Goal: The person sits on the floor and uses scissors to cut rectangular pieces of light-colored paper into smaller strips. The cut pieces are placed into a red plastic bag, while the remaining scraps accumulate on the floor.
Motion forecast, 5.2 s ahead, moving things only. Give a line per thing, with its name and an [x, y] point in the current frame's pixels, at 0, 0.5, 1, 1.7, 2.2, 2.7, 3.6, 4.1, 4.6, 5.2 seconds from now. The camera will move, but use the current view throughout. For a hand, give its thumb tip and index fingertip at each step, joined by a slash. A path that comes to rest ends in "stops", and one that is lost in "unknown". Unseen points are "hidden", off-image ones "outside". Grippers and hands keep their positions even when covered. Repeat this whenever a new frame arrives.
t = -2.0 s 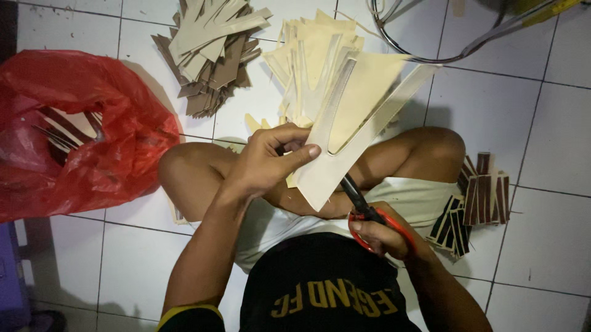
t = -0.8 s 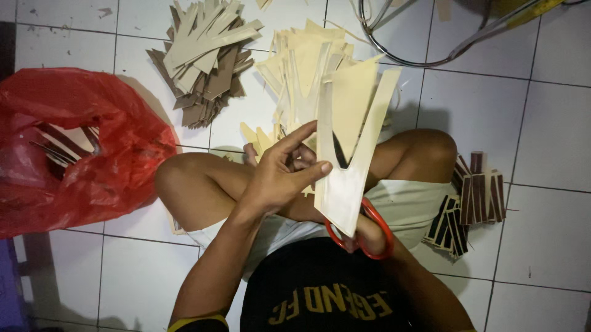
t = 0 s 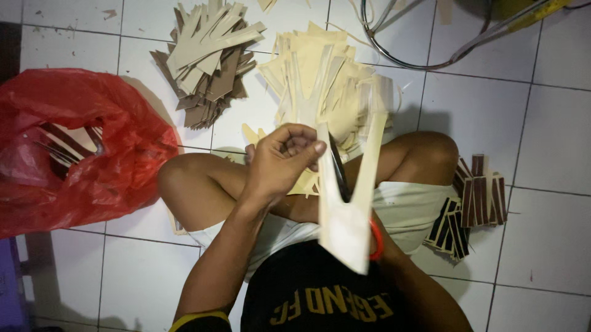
red-handled scissors: [346, 194] [353, 193] [358, 200] [341, 199] [347, 200] [347, 198] [346, 203] [344, 200] [348, 186] [345, 187]
V-shaped cream paper piece: [347, 205] [310, 225] [291, 227] [258, 98] [272, 102] [288, 116] [296, 152] [297, 154] [317, 172] [310, 173]
left hand: [321, 146]/[318, 137] [316, 161]/[321, 149] [308, 176]/[316, 168] [308, 147]/[308, 120] [314, 152]/[313, 127] [317, 155]/[314, 131] [306, 144]/[307, 123] [299, 134]/[299, 111] [319, 153]/[320, 134] [324, 162]/[328, 154]
right hand: [335, 200]/[329, 201] [344, 215]/[338, 218] [351, 215]/[349, 213] [335, 214]/[332, 217] [339, 212]/[342, 225] [338, 210]/[342, 224] [341, 219]/[340, 228] [338, 216]/[337, 227] [356, 195]/[328, 196] [339, 200]/[335, 196]

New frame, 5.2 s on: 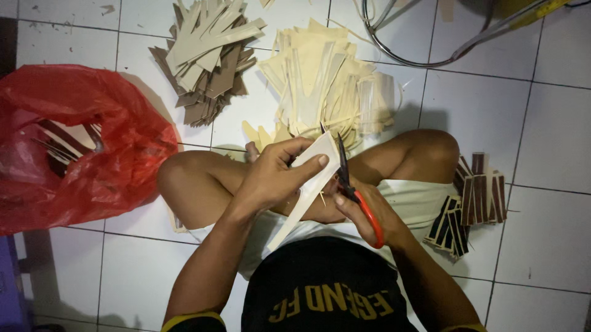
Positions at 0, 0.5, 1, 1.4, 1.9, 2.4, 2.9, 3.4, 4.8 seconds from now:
red-handled scissors: [346, 184] [347, 195] [375, 193] [368, 202] [364, 195] [347, 198] [352, 197] [352, 202] [356, 178]
V-shaped cream paper piece: [312, 171] [305, 169] [174, 36] [216, 37] stops
V-shaped cream paper piece with yellow backing: [308, 92] [308, 92] [308, 92] [308, 92] [300, 102] [276, 79] [291, 89] [288, 101] [312, 154]
left hand: [325, 159]/[329, 152] [309, 159]/[308, 159] [170, 55]/[148, 49] [326, 109]/[288, 81] [308, 122]/[304, 120] [310, 116]/[296, 90] [319, 132]/[309, 104] [310, 125]/[310, 110] [331, 149]/[330, 140]
right hand: [340, 197]/[335, 194] [340, 203]/[344, 218] [366, 202]/[367, 217] [358, 206]/[364, 214] [354, 201]/[360, 209] [342, 214]/[340, 223] [349, 210]/[347, 223] [346, 213]/[347, 227] [348, 193]/[336, 208]

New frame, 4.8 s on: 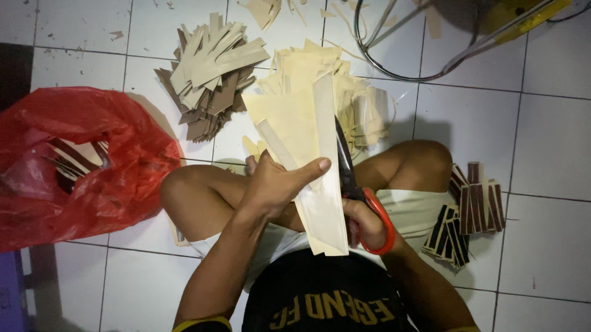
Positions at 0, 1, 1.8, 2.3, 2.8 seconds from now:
red-handled scissors: [353, 189] [378, 178] [338, 189] [342, 206] [339, 205]
V-shaped cream paper piece with yellow backing: [307, 166] [286, 224] [242, 116] [285, 83] [307, 83]
left hand: [326, 160]/[326, 153] [285, 227]/[298, 198] [312, 145]/[298, 131] [307, 155]/[307, 132] [315, 166]/[316, 139]
right hand: [345, 203]/[334, 218] [354, 189]/[342, 194] [326, 197]/[325, 196] [335, 219]/[337, 228] [334, 218]/[339, 231]

